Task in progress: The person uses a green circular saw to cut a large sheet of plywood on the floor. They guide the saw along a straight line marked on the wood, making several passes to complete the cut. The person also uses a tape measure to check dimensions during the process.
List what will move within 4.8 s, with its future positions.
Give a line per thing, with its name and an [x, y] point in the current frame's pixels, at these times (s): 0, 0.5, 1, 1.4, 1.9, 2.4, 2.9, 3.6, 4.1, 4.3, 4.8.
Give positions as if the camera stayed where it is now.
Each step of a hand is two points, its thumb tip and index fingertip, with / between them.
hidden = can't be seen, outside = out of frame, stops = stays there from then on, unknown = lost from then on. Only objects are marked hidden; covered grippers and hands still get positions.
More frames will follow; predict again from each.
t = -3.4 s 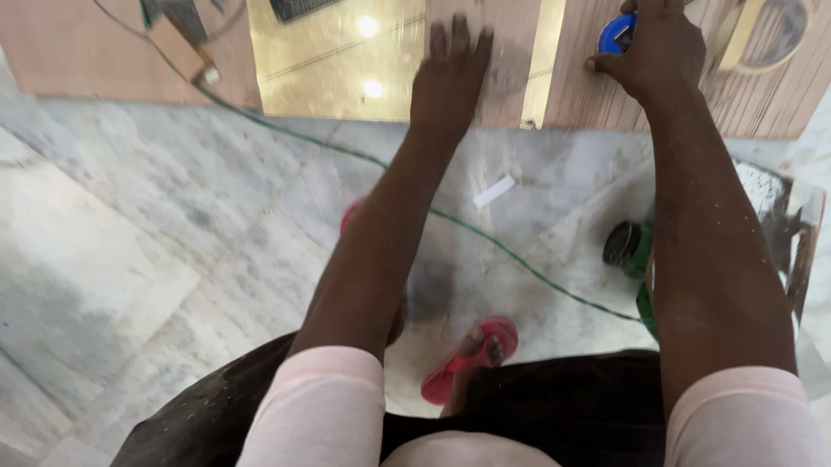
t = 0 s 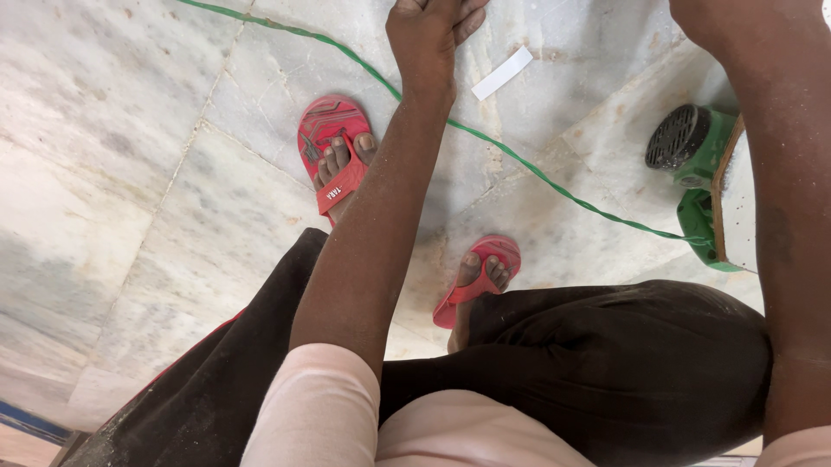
blue tape measure: hidden hidden outside [599, 88] [539, 37] [472, 14] outside outside outside stops
green power cord: [467, 130] [467, 130] [467, 130] [467, 130] [467, 130] [467, 130] [467, 130] [467, 130] [468, 84] [532, 198] outside
left hand: outside outside outside [457, 107]/[460, 107] outside outside outside outside [398, 125]/[420, 92] [394, 126]/[402, 115] [405, 176]/[410, 142]

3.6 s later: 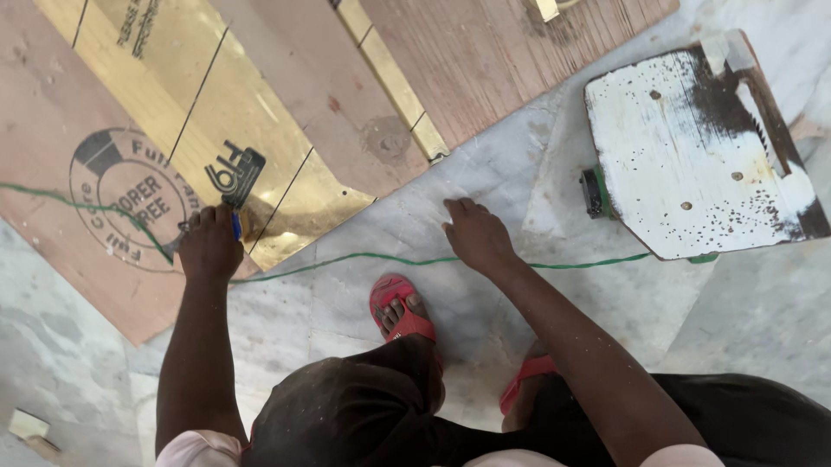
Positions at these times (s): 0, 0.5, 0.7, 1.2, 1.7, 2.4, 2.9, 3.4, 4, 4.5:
green circular saw: [695, 153] [695, 153] [695, 153] [695, 153] [695, 153] [695, 153] [674, 146] [681, 103] [495, 165] [476, 165]
green power cord: [338, 258] [367, 264] [391, 287] [399, 315] [423, 313] [449, 266] [480, 305] [461, 365] [434, 398] [237, 249]
left hand: [229, 235]/[225, 213] [404, 282]/[407, 258] [394, 286]/[396, 278] [374, 315]/[375, 298] [383, 316]/[380, 298] [423, 273]/[412, 258] [453, 302]/[459, 298] [446, 353]/[461, 350] [431, 390]/[434, 380] [425, 400]/[445, 376]
right hand: [446, 228]/[450, 204] [462, 273]/[463, 271] [505, 275]/[501, 256] [724, 263]/[725, 204] [728, 255]/[738, 224] outside [687, 210]/[670, 193] [782, 171]/[763, 150] [541, 222]/[526, 181] [515, 226]/[513, 203]

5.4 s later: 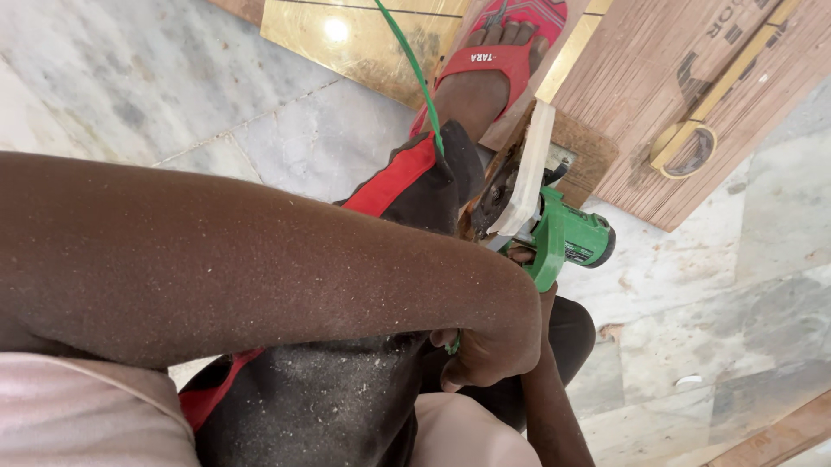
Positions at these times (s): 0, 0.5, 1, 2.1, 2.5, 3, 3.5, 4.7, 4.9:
green circular saw: [545, 208] [548, 206] [556, 204] [564, 187] [564, 182] [568, 178] [572, 172] [581, 160] [582, 157]
green power cord: [422, 84] [420, 68] [420, 58] [490, 91] [514, 46] [523, 35] [522, 30] [530, 18] [531, 16]
left hand: [452, 387]/[466, 371] [453, 384]/[467, 371] [461, 376]/[477, 367] [513, 281]/[514, 279] [539, 172]/[541, 170] [552, 156]/[551, 152] [559, 139]/[558, 137] [573, 122]/[574, 117] [577, 121]/[579, 117]
right hand: [514, 267]/[520, 253] [505, 266]/[517, 260] [512, 262]/[523, 258] [516, 249]/[518, 245] [517, 245]/[520, 240] [521, 239]/[523, 235] [525, 234]/[526, 229] [534, 217]/[537, 211] [534, 215]/[538, 210]

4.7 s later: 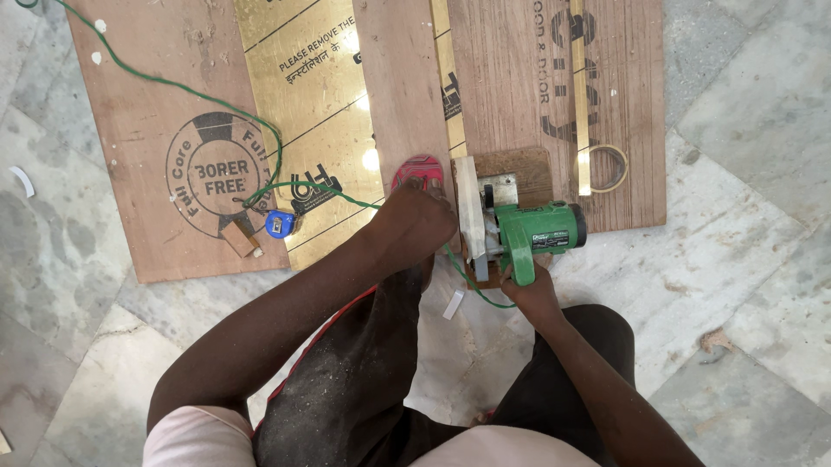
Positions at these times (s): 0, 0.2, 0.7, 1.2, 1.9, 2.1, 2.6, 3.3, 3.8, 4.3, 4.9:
green circular saw: [514, 222] [514, 219] [513, 216] [512, 211] [511, 204] [512, 201] [511, 197] [511, 189] [510, 183] [509, 176] [508, 169]
green power cord: [364, 204] [363, 203] [361, 199] [359, 195] [356, 190] [354, 188] [351, 183] [348, 172] [344, 168] [336, 160] [330, 157]
left hand: [429, 228]/[430, 225] [430, 227]/[431, 223] [427, 224]/[431, 221] [429, 217]/[431, 214] [423, 210]/[424, 209] [426, 207]/[425, 207] [424, 198]/[425, 196] [421, 180]/[428, 176] [417, 173]/[426, 168] [414, 159]/[421, 152] [405, 154]/[411, 147]
right hand: [503, 281]/[504, 275] [503, 279]/[504, 274] [502, 274]/[504, 269] [502, 271]/[503, 264] [501, 262]/[503, 255] [500, 259]/[503, 252] [500, 254]/[503, 247] [499, 245]/[500, 240] [499, 237]/[499, 232] [498, 230]/[499, 223] [498, 224]/[499, 216]

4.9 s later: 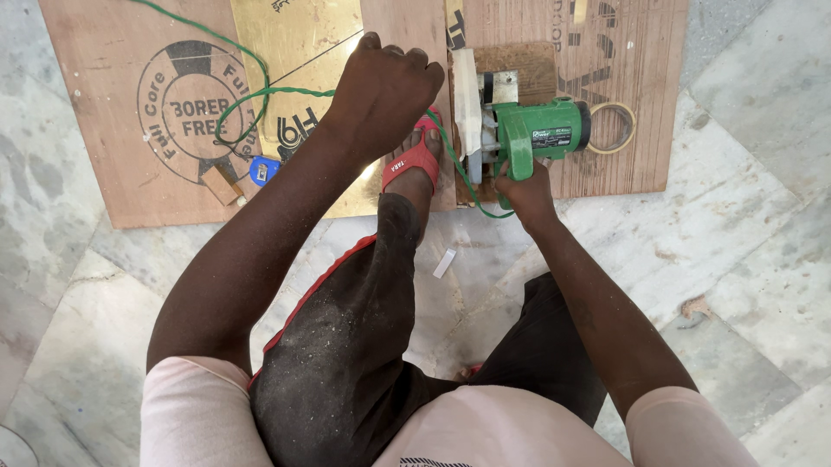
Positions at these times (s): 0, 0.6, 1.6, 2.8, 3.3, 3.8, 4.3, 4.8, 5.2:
green circular saw: [514, 122] [515, 116] [515, 104] [516, 88] [517, 81] [515, 73] [515, 62] [514, 59] [514, 48]
green power cord: [325, 92] [321, 89] [310, 77] [276, 44] [276, 29] [302, 30] [301, 18] outside outside
left hand: [407, 94]/[415, 86] [401, 85]/[411, 80] [394, 69]/[401, 65] [347, 48]/[351, 43] [342, 35]/[345, 31] [352, 40]/[355, 45] [367, 26]/[368, 6] outside outside
right hand: [498, 181]/[500, 173] [498, 174]/[501, 166] [498, 161]/[501, 150] [498, 146]/[499, 140] [498, 138]/[499, 131] [496, 128]/[500, 129] [495, 126]/[499, 122] [495, 123]/[499, 118] [494, 116]/[499, 111]

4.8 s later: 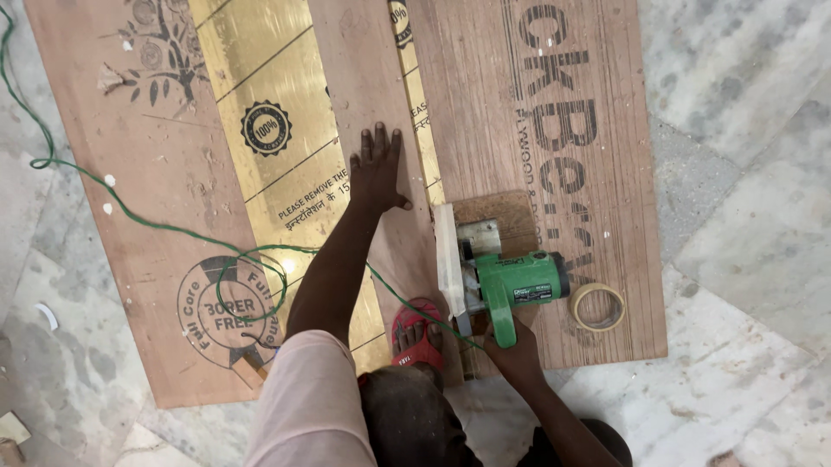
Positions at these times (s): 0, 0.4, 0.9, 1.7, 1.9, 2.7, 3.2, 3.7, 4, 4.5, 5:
green circular saw: [497, 272] [497, 264] [494, 257] [494, 242] [494, 239] [493, 230] [490, 222] [489, 216] [487, 212] [486, 205] [486, 192]
right hand: [486, 336]/[490, 329] [485, 333]/[489, 327] [483, 325]/[488, 319] [468, 307]/[482, 302] [470, 302]/[482, 296] [473, 289]/[481, 284] [472, 282]/[480, 273] [472, 275]/[480, 269] [472, 273]/[480, 268] [471, 264]/[479, 254] [471, 253]/[480, 242]

